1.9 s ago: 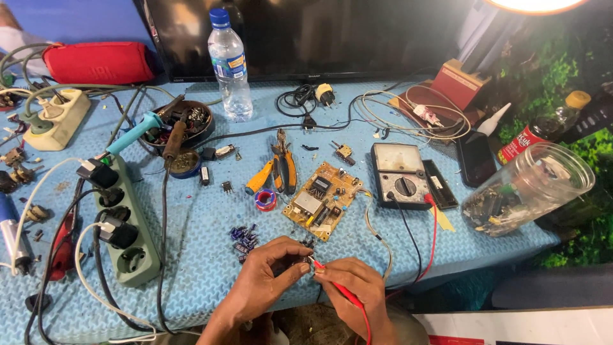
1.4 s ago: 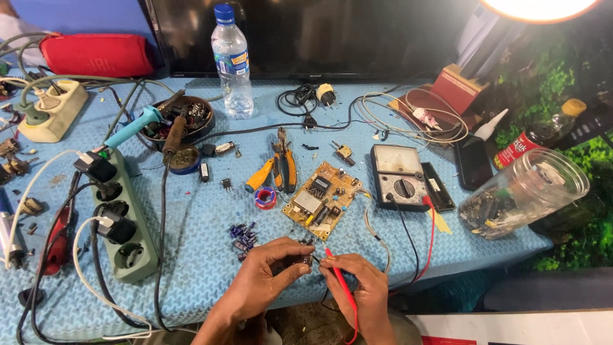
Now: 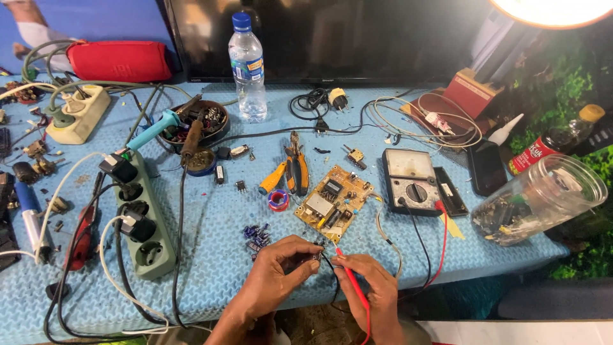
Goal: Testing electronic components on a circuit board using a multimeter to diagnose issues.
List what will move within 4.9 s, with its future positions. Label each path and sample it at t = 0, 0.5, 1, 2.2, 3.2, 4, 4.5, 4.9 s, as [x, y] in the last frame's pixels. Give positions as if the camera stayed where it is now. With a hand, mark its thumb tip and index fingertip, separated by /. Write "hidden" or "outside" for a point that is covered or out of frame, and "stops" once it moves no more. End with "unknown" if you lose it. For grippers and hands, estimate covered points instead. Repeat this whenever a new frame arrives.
red multimeter probe: [352, 279] [364, 274] [355, 275] [357, 272] [361, 274] [349, 273] [362, 268] [360, 268]
brown capacitor: [315, 257] [315, 255] [312, 256] [312, 255] [314, 256] [315, 254] [264, 218] hidden
left hand: [319, 261]/[325, 251] [318, 260]/[323, 250] [315, 261]/[319, 252] [312, 262]/[318, 252] [314, 262]/[318, 252] [313, 259]/[318, 249] [263, 229]/[262, 214] [232, 211]/[224, 196]
right hand: [336, 273]/[337, 260] [342, 265]/[340, 258] [334, 266]/[328, 257] [337, 266]/[334, 251] [336, 266]/[333, 260] [323, 271]/[321, 258] [336, 260]/[333, 254] [336, 262]/[333, 255]

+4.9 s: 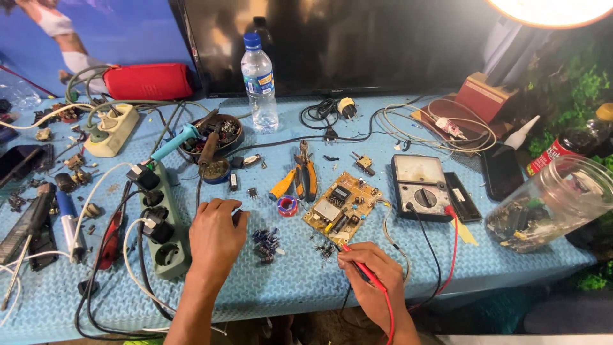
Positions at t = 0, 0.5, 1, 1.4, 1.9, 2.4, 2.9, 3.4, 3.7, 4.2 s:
black capacitor with white stripe: [234, 181] [239, 181] [245, 180] [311, 242] [320, 252] [325, 258] [325, 260] [325, 261] [325, 260] [321, 257]
left hand: [245, 215]/[238, 202] [228, 182]/[240, 179] [247, 187]/[241, 177] [313, 256]/[315, 234] [318, 260]/[320, 246] [321, 268]/[326, 249] stops

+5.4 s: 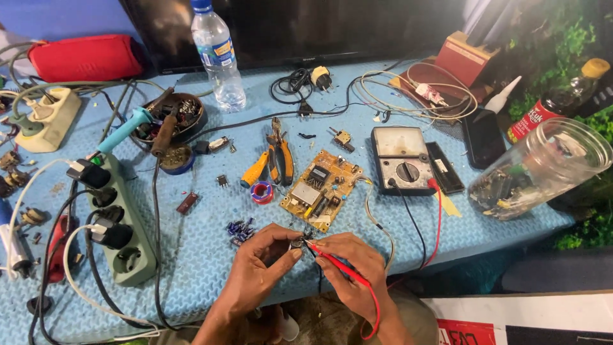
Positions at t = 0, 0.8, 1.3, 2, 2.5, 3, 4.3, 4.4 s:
right hand: [320, 261]/[318, 247] [313, 263]/[310, 250] [314, 264]/[311, 251] [314, 267]/[312, 252] [316, 265]/[312, 251] [315, 264]/[313, 250] [309, 272]/[307, 254] [310, 271]/[308, 253]

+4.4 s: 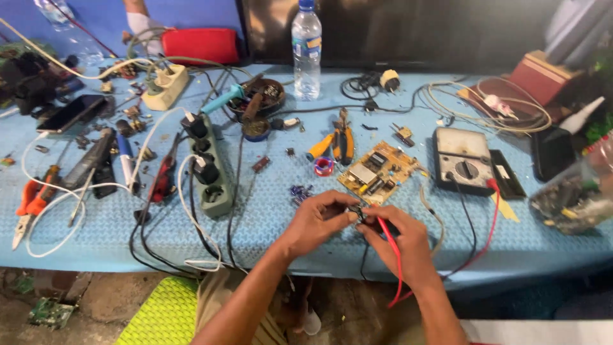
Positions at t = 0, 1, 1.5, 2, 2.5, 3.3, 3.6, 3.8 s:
red multimeter probe: [388, 235] [391, 233] [390, 234] [405, 237] [397, 245] [394, 241] [394, 242] [400, 238]
right hand: [360, 229]/[362, 212] [362, 234]/[364, 216] [360, 235]/[363, 217] [381, 227]/[375, 206] [372, 231]/[371, 223] [370, 229]/[369, 221] [370, 230]/[369, 221] [377, 225]/[372, 210]

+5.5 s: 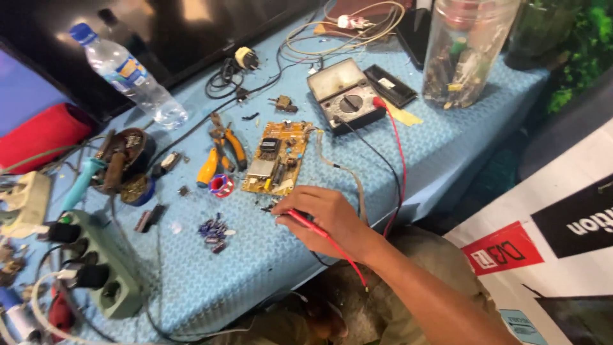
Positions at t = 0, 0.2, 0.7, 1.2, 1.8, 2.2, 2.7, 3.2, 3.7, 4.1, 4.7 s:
stubby black capacitor with label: [159, 171] [159, 171] [159, 171] [159, 171] hidden hidden hidden [147, 160] [246, 220] [256, 233] [252, 238]
right hand: [276, 219]/[274, 215] [278, 220]/[275, 214] [277, 221]/[275, 217] [277, 222]/[275, 219] [273, 228]/[272, 223] [270, 231]/[269, 223] [269, 232]/[267, 224] [271, 229]/[269, 222] [272, 226]/[273, 219] [280, 225]/[276, 214] [275, 232]/[269, 223]

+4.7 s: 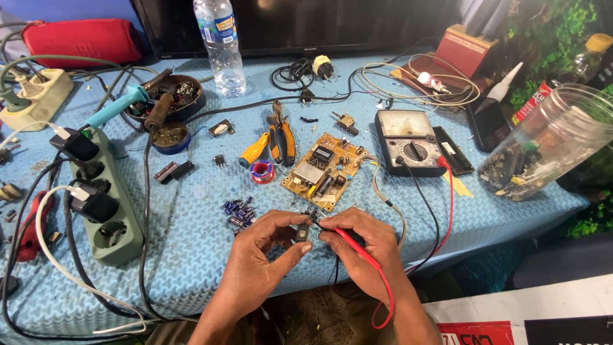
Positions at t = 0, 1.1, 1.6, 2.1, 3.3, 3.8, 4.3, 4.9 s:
black multimeter probe: [351, 235] [355, 240] [353, 241] [333, 235] [346, 242] stops
right hand: [322, 237]/[320, 226] [326, 236]/[318, 227] [325, 236]/[317, 231] [332, 236]/[323, 225] [322, 244]/[322, 237] stops

